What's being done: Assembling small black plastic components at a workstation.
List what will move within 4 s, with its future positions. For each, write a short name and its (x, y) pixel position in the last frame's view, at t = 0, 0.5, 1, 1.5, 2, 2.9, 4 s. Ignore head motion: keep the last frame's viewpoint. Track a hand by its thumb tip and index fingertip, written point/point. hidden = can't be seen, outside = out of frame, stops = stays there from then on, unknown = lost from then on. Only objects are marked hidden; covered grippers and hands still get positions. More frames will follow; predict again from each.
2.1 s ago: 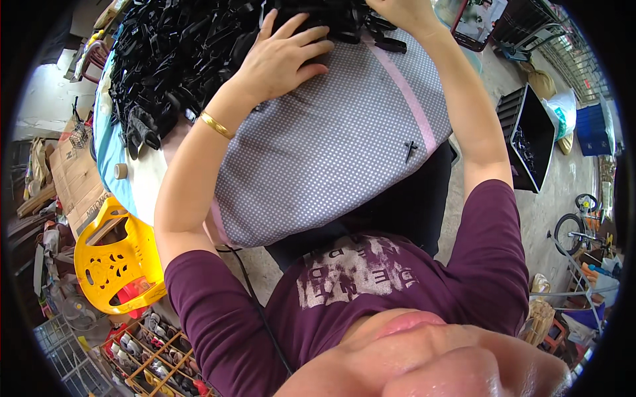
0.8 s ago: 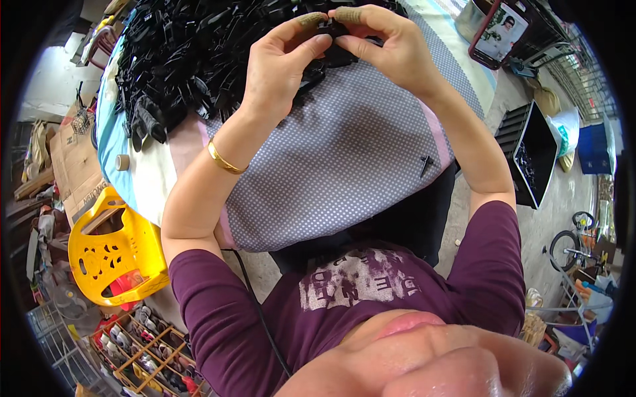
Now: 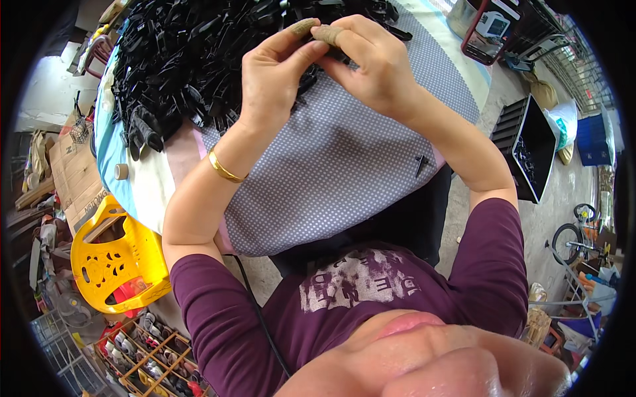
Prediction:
black plastic clip: (328, 50) (327, 54) (374, 155) stops
black plastic clip: hidden hidden hidden hidden (349, 58) (326, 42) (355, 108)
left hand: (320, 41)/(315, 21) (316, 48)/(322, 27) (359, 100)/(357, 73) (325, 71)/(334, 34) (339, 75)/(349, 48) (324, 52)/(316, 35) (367, 114)/(374, 82)
right hand: (318, 57)/(315, 31) (316, 78)/(317, 56) (366, 43)/(355, 30) (339, 63)/(334, 47) (357, 16)/outside (346, 33)/(338, 32) (367, 16)/(371, 22)

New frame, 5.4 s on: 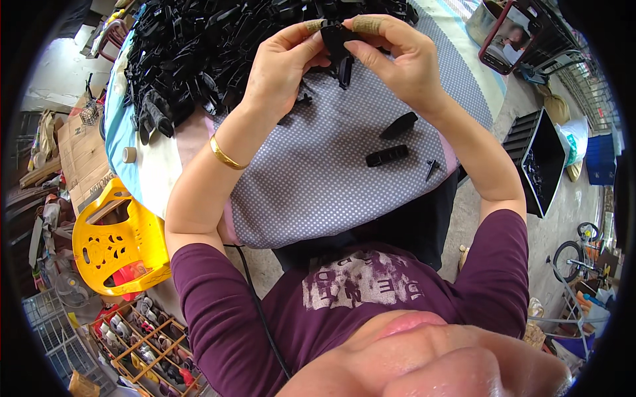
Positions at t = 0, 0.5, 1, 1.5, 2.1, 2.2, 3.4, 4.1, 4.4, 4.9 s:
black plastic clip: (335, 40) (335, 41) (333, 43) (349, 41) (352, 98) (353, 115) (388, 125) stops
black plastic clip: hidden hidden hidden hidden hidden hidden (330, 43) (336, 36) (340, 43) (346, 47)
left hand: (321, 33)/(329, 25) (323, 35)/(331, 27) (322, 32)/(331, 23) (337, 34)/(343, 16) (354, 72)/(357, 45) (362, 95)/(362, 60) (324, 36)/(327, 29) (320, 35)/(321, 17) (334, 35)/(335, 20) (339, 40)/(347, 26)
right hand: (349, 50)/(341, 25) (352, 47)/(346, 18) (347, 53)/(346, 27) (339, 57)/(350, 35) (360, 59)/(342, 37) (365, 58)/(348, 40) (351, 41)/(351, 31) (349, 47)/(347, 24) (342, 57)/(339, 26) (348, 78)/(339, 51)

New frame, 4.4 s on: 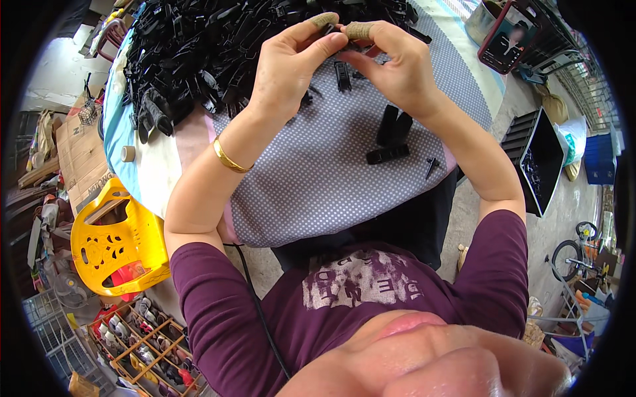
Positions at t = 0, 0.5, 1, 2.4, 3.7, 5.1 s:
black plastic clip: (341, 42) (347, 45) (366, 170) stops
black plastic clip: hidden hidden (344, 66) (340, 38) (370, 149) (370, 149)
left hand: (335, 34)/(335, 18) (340, 38)/(348, 24) (351, 79)/(341, 42) (328, 32)/(333, 16) (337, 39)/(327, 24) (330, 35)/(341, 20)
right hand: (343, 55)/(340, 24) (349, 77)/(339, 49) (368, 62)/(364, 52) (338, 54)/(338, 39) (349, 49)/(337, 23) (334, 71)/(337, 57)

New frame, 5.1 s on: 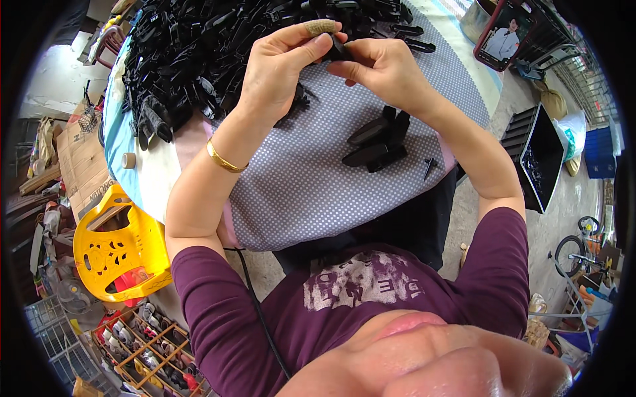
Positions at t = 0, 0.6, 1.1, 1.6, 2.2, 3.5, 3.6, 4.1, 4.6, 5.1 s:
black plastic clip: (336, 49) (357, 138) stops
black plastic clip: hidden hidden (378, 54) (351, 33) (349, 29) (359, 119) stops
left hand: (324, 39)/(335, 23) (385, 114)/(384, 93) (369, 55)/(369, 47) (338, 26)/(345, 22) (343, 24)/(352, 16) (389, 62)/(375, 39) (382, 61)/(375, 38) (348, 37)/(345, 18) (341, 23)/(344, 13) (332, 19)/(341, 12)
right hand: (329, 74)/(333, 60) (412, 39)/(413, 33) (402, 23)/(399, 16) (364, 16)/(348, 16) (359, 24)/(355, 16) (386, 44)/(386, 35) (384, 43)/(385, 33) (369, 22)/(354, 16) (359, 30)/(352, 20) (347, 50)/(339, 42)

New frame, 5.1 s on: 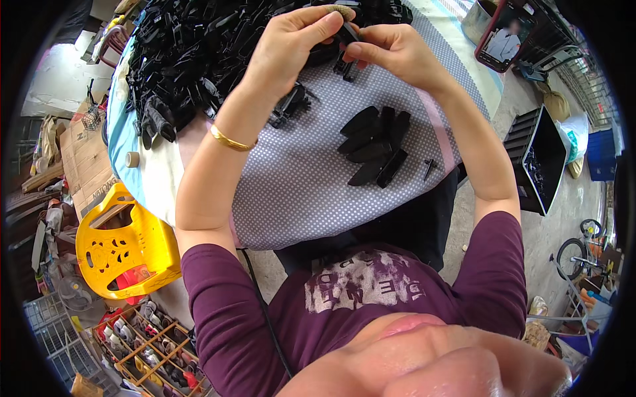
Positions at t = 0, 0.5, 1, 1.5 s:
black plastic clip: (347, 35) (342, 62) (361, 62) (363, 36)
small black plastic piece: hidden hidden (388, 73) (390, 16)
left hand: (334, 21)/(343, 14) (334, 57)/(345, 49) (337, 75)/(368, 62) (366, 50)/(357, 42)
right hand: (349, 52)/(341, 43) (359, 77)/(354, 69) (391, 61)/(381, 55) (379, 30)/(372, 7)

